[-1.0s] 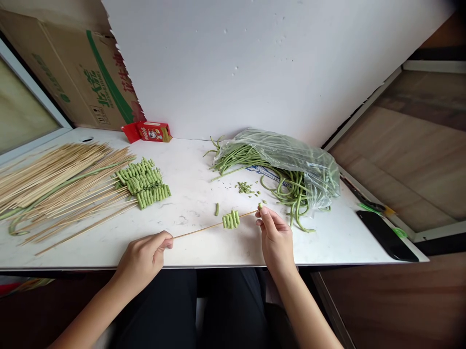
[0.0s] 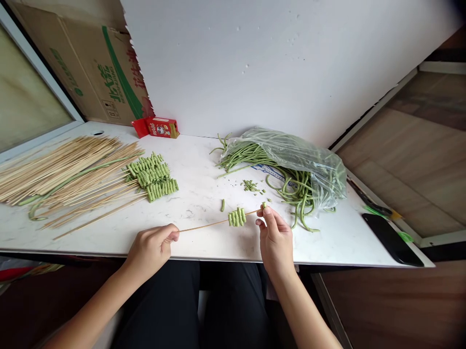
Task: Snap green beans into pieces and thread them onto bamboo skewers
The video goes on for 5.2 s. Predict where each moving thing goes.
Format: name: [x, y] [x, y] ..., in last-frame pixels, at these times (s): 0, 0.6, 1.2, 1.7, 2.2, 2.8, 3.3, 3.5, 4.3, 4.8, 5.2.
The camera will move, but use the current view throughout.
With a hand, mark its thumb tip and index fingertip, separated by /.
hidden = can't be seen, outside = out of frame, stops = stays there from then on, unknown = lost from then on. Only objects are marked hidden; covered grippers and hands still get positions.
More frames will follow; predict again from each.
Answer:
bamboo skewer with bean pieces: [222, 221] [214, 210] [213, 202] [213, 198] [219, 210] [219, 210] stops
short green bean piece: [264, 207] [242, 200] hidden hidden hidden hidden hidden hidden hidden hidden hidden
short green bean piece: [223, 205] hidden hidden [264, 196] [262, 199] [260, 200] [259, 200] [261, 200] [260, 202] stops
left hand: [164, 234]/[175, 240] [171, 227]/[176, 235] [171, 224]/[176, 231] [173, 213]/[174, 222] [171, 219]/[174, 225] [171, 219]/[174, 225] [170, 220]/[175, 225] [169, 220]/[175, 225] [167, 221]/[175, 226] stops
right hand: [266, 210]/[256, 211] [251, 212]/[246, 208] [229, 204]/[230, 208] [266, 198]/[260, 197] [265, 200]/[261, 199] [263, 202]/[259, 201] [263, 202]/[259, 201] [262, 202]/[260, 201] [260, 204]/[259, 204] [259, 205]/[258, 207] [258, 207]/[256, 209]

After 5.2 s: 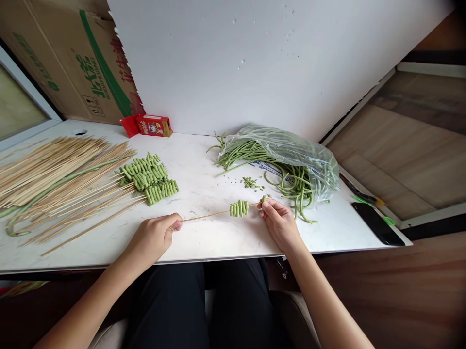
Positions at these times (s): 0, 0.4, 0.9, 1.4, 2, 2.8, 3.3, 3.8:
bamboo skewer with bean pieces: [222, 212] [224, 214] [222, 207] [208, 204] [205, 209] stops
short green bean piece: [263, 201] [251, 207] hidden hidden hidden hidden hidden hidden
left hand: [167, 227]/[177, 230] [169, 227]/[177, 231] [176, 220]/[179, 227] [166, 217]/[168, 219] [165, 218]/[170, 220] [165, 222]/[171, 222] stops
right hand: [263, 203]/[261, 206] [254, 208]/[253, 212] [269, 199]/[264, 197] [311, 195]/[310, 190] [305, 193]/[309, 184] [319, 174]/[313, 177] [290, 155]/[288, 146] unknown

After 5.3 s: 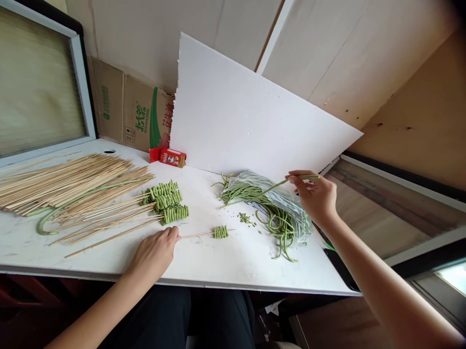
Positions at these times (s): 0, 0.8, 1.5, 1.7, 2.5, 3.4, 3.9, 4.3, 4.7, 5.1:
bamboo skewer with bean pieces: [202, 234] [183, 231] stops
long green bean: [280, 183] [253, 237] [228, 230] [222, 231] [225, 235] [224, 242] [221, 239] [227, 246] [224, 247] [226, 252]
left hand: [173, 236]/[174, 242] [214, 240]/[210, 234] [222, 230]/[229, 233] [225, 235]/[231, 234] [231, 239]/[237, 237] [233, 247]/[233, 256] [230, 239]/[240, 236] [235, 249]/[241, 241] [234, 250]/[237, 256] [234, 259]/[238, 273]
right hand: [291, 176]/[289, 176] [267, 228]/[264, 227] [241, 237]/[240, 230] [238, 239]/[237, 235] [244, 245]/[244, 232] [245, 255]/[246, 264] [241, 242]/[243, 237] [246, 250]/[241, 247] [242, 253]/[240, 252] [243, 260]/[243, 266]

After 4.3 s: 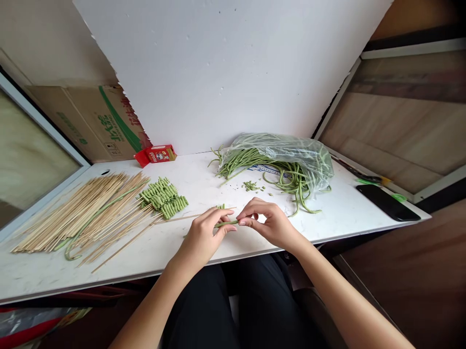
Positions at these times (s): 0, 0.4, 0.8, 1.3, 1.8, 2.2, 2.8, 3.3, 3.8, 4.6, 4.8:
long green bean: [221, 225] [217, 227] [222, 231] [225, 230] [226, 230] [219, 225] [210, 222] [205, 218] [213, 229] [219, 225] [206, 221]
left hand: [233, 225]/[235, 215] [232, 226]/[236, 230] [234, 234]/[241, 247] [240, 229]/[240, 236] [242, 230]/[239, 244] [232, 222]/[234, 228] [224, 220]/[230, 226] [221, 216]/[231, 210] [229, 224]/[234, 206] [229, 222]/[234, 230] [221, 216]/[226, 223]
right hand: [239, 224]/[236, 221] [236, 227]/[236, 227] [241, 233]/[242, 239] [242, 222]/[241, 233] [243, 232]/[242, 234] [237, 231]/[237, 225] [239, 230]/[240, 233] [250, 210]/[249, 209] [235, 226]/[232, 217] [237, 225]/[238, 232] [241, 223]/[242, 226]

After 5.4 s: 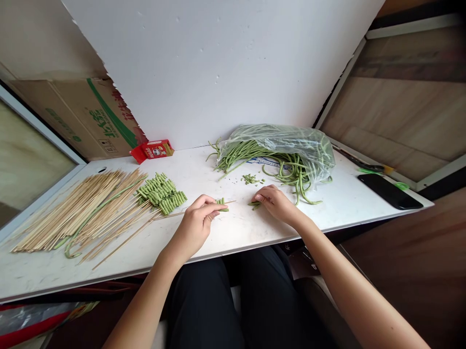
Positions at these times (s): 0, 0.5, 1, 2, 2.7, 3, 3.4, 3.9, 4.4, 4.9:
long green bean: [209, 210] [220, 218] [225, 217] [219, 213] [223, 217] [223, 218] [224, 219] [228, 218] [231, 223] [215, 215]
left hand: [217, 210]/[229, 208] [227, 217]/[235, 206] [226, 216]/[233, 218] [218, 214]/[232, 212] [222, 217]/[233, 216] [222, 218]/[233, 214] [225, 221]/[232, 210] [230, 220]/[236, 212] [227, 219]/[232, 226] [214, 199]/[216, 209]
right hand: [256, 195]/[252, 202] [238, 219]/[235, 211] [234, 216]/[233, 218] [257, 200]/[252, 199] [256, 198]/[250, 194] [249, 206]/[246, 189] [258, 191]/[249, 189] [236, 219]/[235, 217] [234, 216]/[233, 225] [255, 193]/[252, 195]

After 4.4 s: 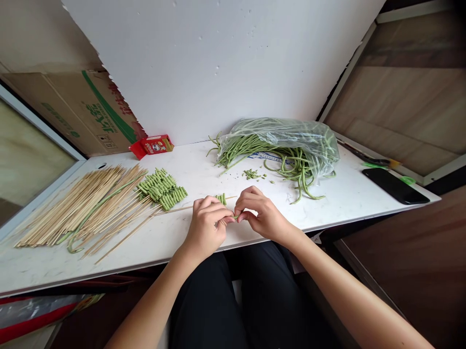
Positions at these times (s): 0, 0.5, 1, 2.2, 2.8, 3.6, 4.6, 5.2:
bamboo skewer with bean pieces: [189, 207] [189, 207] [189, 207] [189, 207] [189, 207] [189, 207] [202, 205] [203, 210]
long green bean: [233, 218] [216, 210] [223, 201] [233, 213] [230, 212] [224, 210] hidden hidden
short green bean piece: hidden hidden hidden hidden hidden hidden [258, 189] [266, 183]
left hand: [229, 213]/[234, 221] [216, 193]/[217, 203] [223, 197]/[224, 197] [231, 211]/[237, 216] [227, 211]/[235, 214] [222, 210]/[233, 206] [194, 204]/[198, 201] [188, 213]/[191, 216]
right hand: [236, 211]/[235, 220] [257, 188]/[254, 190] [248, 195]/[244, 190] [239, 207]/[237, 215] [239, 214]/[238, 214] [272, 169]/[266, 170] [262, 187]/[254, 189] [269, 181]/[261, 185]

